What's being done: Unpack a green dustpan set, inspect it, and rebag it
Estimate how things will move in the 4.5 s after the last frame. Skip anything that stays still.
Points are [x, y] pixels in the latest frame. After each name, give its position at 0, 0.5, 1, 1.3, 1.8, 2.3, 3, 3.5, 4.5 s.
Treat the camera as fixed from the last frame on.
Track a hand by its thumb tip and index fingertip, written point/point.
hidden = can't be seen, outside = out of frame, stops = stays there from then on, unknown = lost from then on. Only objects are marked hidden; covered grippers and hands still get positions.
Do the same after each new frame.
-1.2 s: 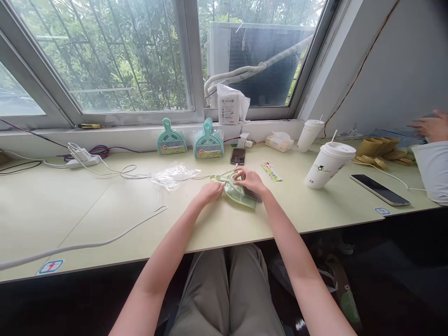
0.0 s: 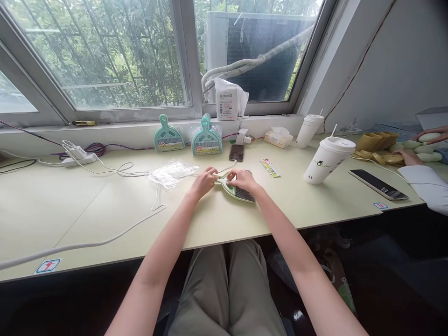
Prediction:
light green dustpan: [237, 189] [230, 181] [217, 170] [212, 167] [214, 169] [215, 169] [218, 166] [214, 161] [229, 164]
green hand brush with grey bristles: [237, 189] [230, 181] [217, 169] [212, 167] [214, 169] [215, 169] [218, 166] [214, 160] [228, 163]
colorful paper label: [270, 168] [270, 168] [270, 166] [262, 168] [261, 171] [263, 170] [235, 166] [220, 166] [232, 168]
left hand: [212, 181]/[218, 184] [219, 171]/[217, 162] [209, 169]/[206, 167] [206, 169]/[204, 166] [207, 169]/[205, 167] [208, 169]/[206, 167] [217, 168]/[212, 166] [215, 172]/[207, 163] [190, 176]/[192, 166]
right hand: [228, 183]/[228, 179] [228, 172]/[232, 167] [253, 171]/[258, 166] [256, 170]/[260, 167] [260, 173]/[258, 167] [254, 173]/[255, 169] [231, 164]/[231, 159] [227, 166]/[236, 156] [237, 168]/[238, 165]

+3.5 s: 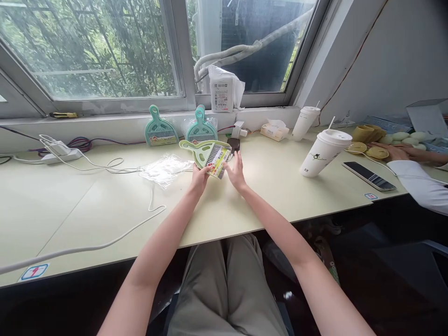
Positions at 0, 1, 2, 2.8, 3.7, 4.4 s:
light green dustpan: [210, 156] [225, 158] [224, 163] [218, 169] [217, 170] [219, 166]
green hand brush with grey bristles: [210, 155] [224, 157] [223, 162] [217, 167] [216, 167] [218, 164]
clear plastic bag: [165, 170] [160, 165] [188, 164] [188, 166] [191, 154] [194, 153]
colorful paper label: [220, 162] [231, 161] [230, 165] [225, 168] stops
left hand: [211, 167]/[203, 158] [185, 171]/[187, 161] [179, 159]/[183, 155] [186, 171]/[191, 164] [190, 165]/[192, 158] [191, 164]/[193, 158]
right hand: [224, 161]/[233, 150] [234, 163]/[235, 159] [233, 165]/[234, 161] [228, 168]/[228, 164] stops

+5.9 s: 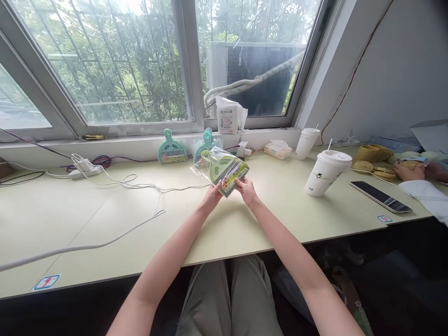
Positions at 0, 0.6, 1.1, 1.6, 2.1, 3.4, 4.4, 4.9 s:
light green dustpan: [226, 171] [227, 168] [225, 170] [221, 175] [221, 176] [213, 183] stops
green hand brush with grey bristles: [226, 171] [227, 168] [225, 170] [222, 173] [221, 174] [214, 181] stops
clear plastic bag: [216, 166] [217, 165] [219, 164] [219, 170] [217, 173] [212, 178] stops
colorful paper label: [234, 176] [235, 176] [233, 177] [232, 180] [231, 181] [226, 182] stops
left hand: [222, 179]/[227, 176] [228, 183]/[224, 174] [222, 181]/[219, 173] [223, 187]/[225, 184] [223, 188]/[225, 187] [221, 185]/[219, 170] [221, 187]/[222, 172] [221, 186]/[222, 171]
right hand: [233, 177]/[235, 176] [234, 177]/[236, 174] [231, 179]/[234, 174] [228, 182]/[232, 176] [227, 183]/[232, 178] [224, 186]/[223, 178] stops

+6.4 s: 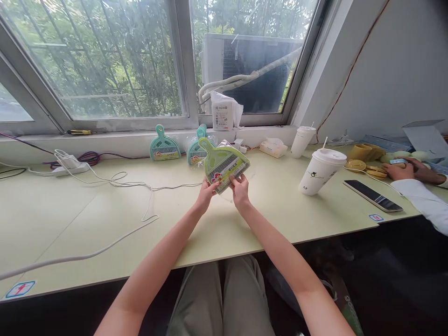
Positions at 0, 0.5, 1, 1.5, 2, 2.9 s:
light green dustpan: [224, 165] [227, 164] [211, 162] [211, 168] [218, 172] [222, 167]
green hand brush with grey bristles: [224, 165] [227, 164] [211, 162] [211, 167] [218, 171] [222, 166]
clear plastic bag: [225, 167] [227, 166] [211, 164] [211, 170] [218, 174] [222, 169]
colorful paper label: [230, 175] [231, 174] [214, 173] [213, 178] [219, 182] [220, 177]
left hand: [221, 181]/[216, 174] [221, 181]/[223, 177] [205, 179]/[205, 173] [203, 181]/[205, 178] [211, 186]/[211, 178] [204, 177]/[209, 177]

